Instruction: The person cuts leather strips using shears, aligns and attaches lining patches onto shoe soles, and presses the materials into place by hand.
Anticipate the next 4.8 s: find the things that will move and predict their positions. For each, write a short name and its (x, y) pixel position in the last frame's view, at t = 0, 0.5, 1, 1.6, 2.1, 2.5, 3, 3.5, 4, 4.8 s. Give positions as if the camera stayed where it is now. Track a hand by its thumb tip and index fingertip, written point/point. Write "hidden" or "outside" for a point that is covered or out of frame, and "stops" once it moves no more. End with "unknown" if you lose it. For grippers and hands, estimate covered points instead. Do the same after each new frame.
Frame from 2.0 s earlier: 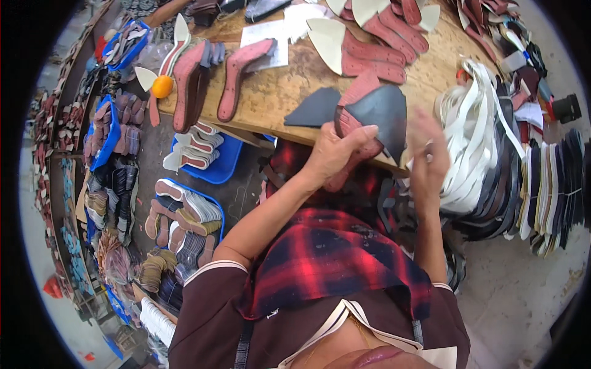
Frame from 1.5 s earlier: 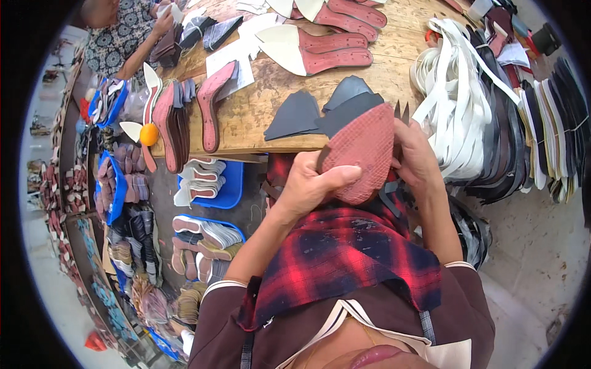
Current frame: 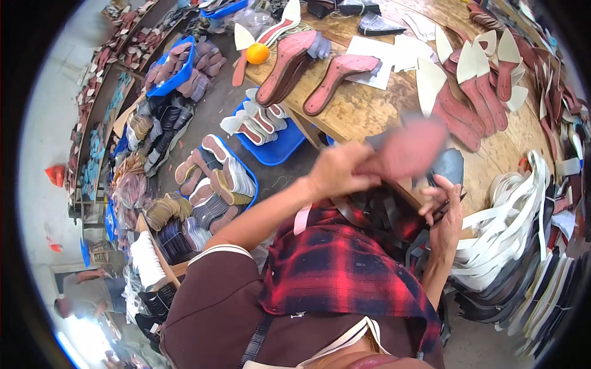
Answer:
pink shoe sole with dark lining patch: (406, 152) (284, 53) (282, 58) stops
small black shears: (443, 205) (444, 238) (418, 190) (471, 236) (509, 276) hidden hidden hidden hidden hidden
long gray and brown leather strip: (356, 214) (356, 214) (356, 214) (364, 218) (344, 185) (351, 258) (471, 236) (397, 270) (401, 143) (320, 182)
left hand: (371, 178)/(369, 147) (282, 81)/(277, 65) (308, 156)/(302, 155) (294, 149)/(298, 149) (240, 130)/(239, 129) (217, 144)/(220, 147) (412, 241)/(429, 223) (343, 198)/(349, 195) (348, 106)/(360, 87) (323, 160)/(340, 151)
right hand: (457, 185)/(442, 183) (459, 217)/(448, 215) (404, 183)/(400, 181) (366, 217)/(366, 215) (504, 259)/(509, 254) (535, 269)/(539, 256) (547, 275)/(556, 248) unknown

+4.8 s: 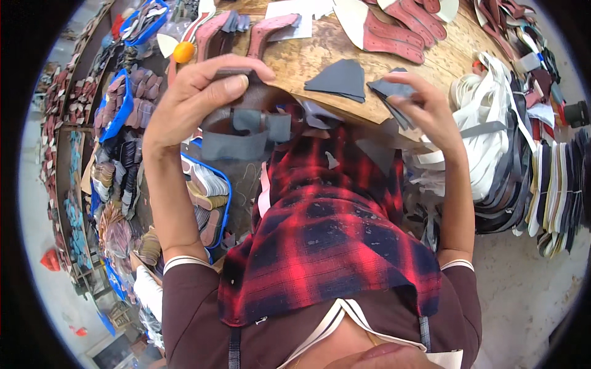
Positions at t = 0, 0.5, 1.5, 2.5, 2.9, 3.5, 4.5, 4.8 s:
long gray and brown leather strip: (263, 125) (315, 157) (328, 119) (330, 148) (292, 140) (411, 173) (397, 164) (330, 114)
dark gray lining patch: (392, 89) (392, 89) (437, 106) (435, 98) (409, 90) stops
left hand: (248, 87)/(266, 81) (244, 168)/(279, 146) (212, 234)/(243, 218) (407, 223)/(388, 205) (407, 162)/(396, 149) (385, 183)/(384, 177) (359, 184)/(355, 178) (356, 166)/(359, 157)
right hand: (395, 98)/(389, 82) (380, 131)/(389, 117) (452, 83)/(451, 87) (446, 73)/(446, 76) (421, 134)/(412, 123) (481, 156)/(481, 144) (499, 159)/(495, 160) (372, 170)/(371, 165)

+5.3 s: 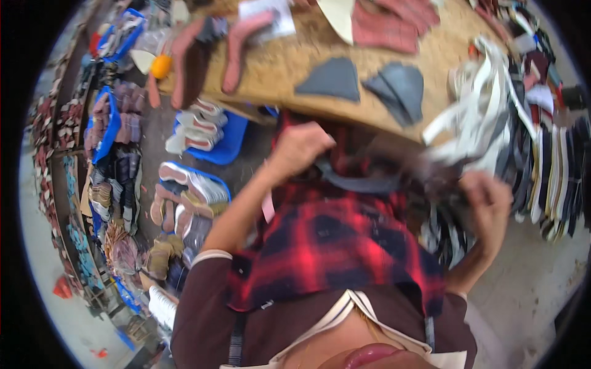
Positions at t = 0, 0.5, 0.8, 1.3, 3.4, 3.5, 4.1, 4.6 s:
small black shears: hidden (496, 173) (506, 168) (520, 163) hidden hidden hidden hidden
long gray and brown leather strip: (379, 183) (435, 154) (430, 172) (406, 156) (323, 174) (319, 184) (341, 180) (362, 167)
left hand: (328, 141)/(325, 147) (424, 191)/(423, 131) (368, 178)/(359, 169) (317, 168)/(310, 157) (201, 110)/(204, 108) (206, 117)/(209, 114) (255, 143)/(250, 149) (362, 205)/(329, 190)
right hand: (462, 182)/(462, 182) (477, 154)/(465, 152) (523, 168)/(516, 159) (508, 146)/(500, 145) (423, 209)/(422, 223) (426, 210)/(425, 224) (469, 189)/(465, 188) (451, 194)/(449, 186)

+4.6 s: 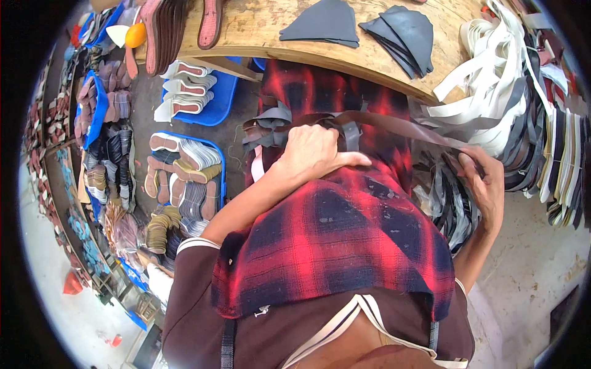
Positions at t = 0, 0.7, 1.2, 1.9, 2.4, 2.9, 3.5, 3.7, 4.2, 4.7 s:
small black shears: hidden hidden hidden hidden hidden hidden (533, 155) (550, 135) hidden hidden
long gray and brown leather strip: (365, 120) (330, 131) (398, 108) (398, 116) (386, 115) (367, 125) (486, 134) (506, 114) (450, 83) (461, 119)
left hand: (364, 164)/(326, 146) (181, 136)/(180, 132) (218, 145)/(217, 144) (286, 160)/(276, 152) (372, 124)/(373, 100) (311, 120)/(331, 100) (244, 135)/(265, 118) (346, 144)/(369, 136) outside (405, 54)/(413, 50)
right hand: (466, 159)/(464, 150) (565, 186)/(559, 186) unknown

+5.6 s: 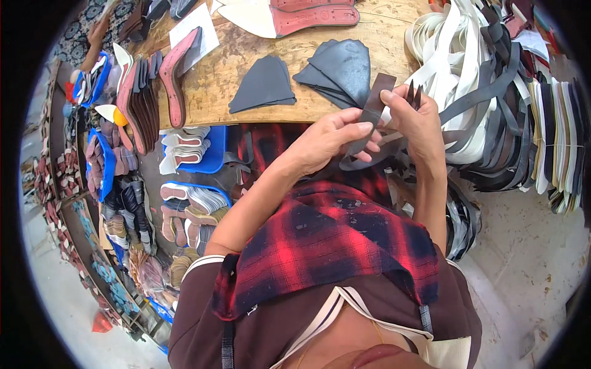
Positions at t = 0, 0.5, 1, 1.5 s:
small black shears: (414, 98) (415, 123) (407, 129) (398, 114)
long gray and brown leather strip: (371, 115) (381, 142) (404, 139) (387, 123)
left hand: (370, 128)/(379, 127) (365, 116)/(370, 119) (391, 134)/(389, 137) (378, 114)/(386, 111)
right hand: (386, 94)/(389, 105) (395, 109)/(400, 104) (412, 141)/(408, 120) (401, 128)/(396, 96)

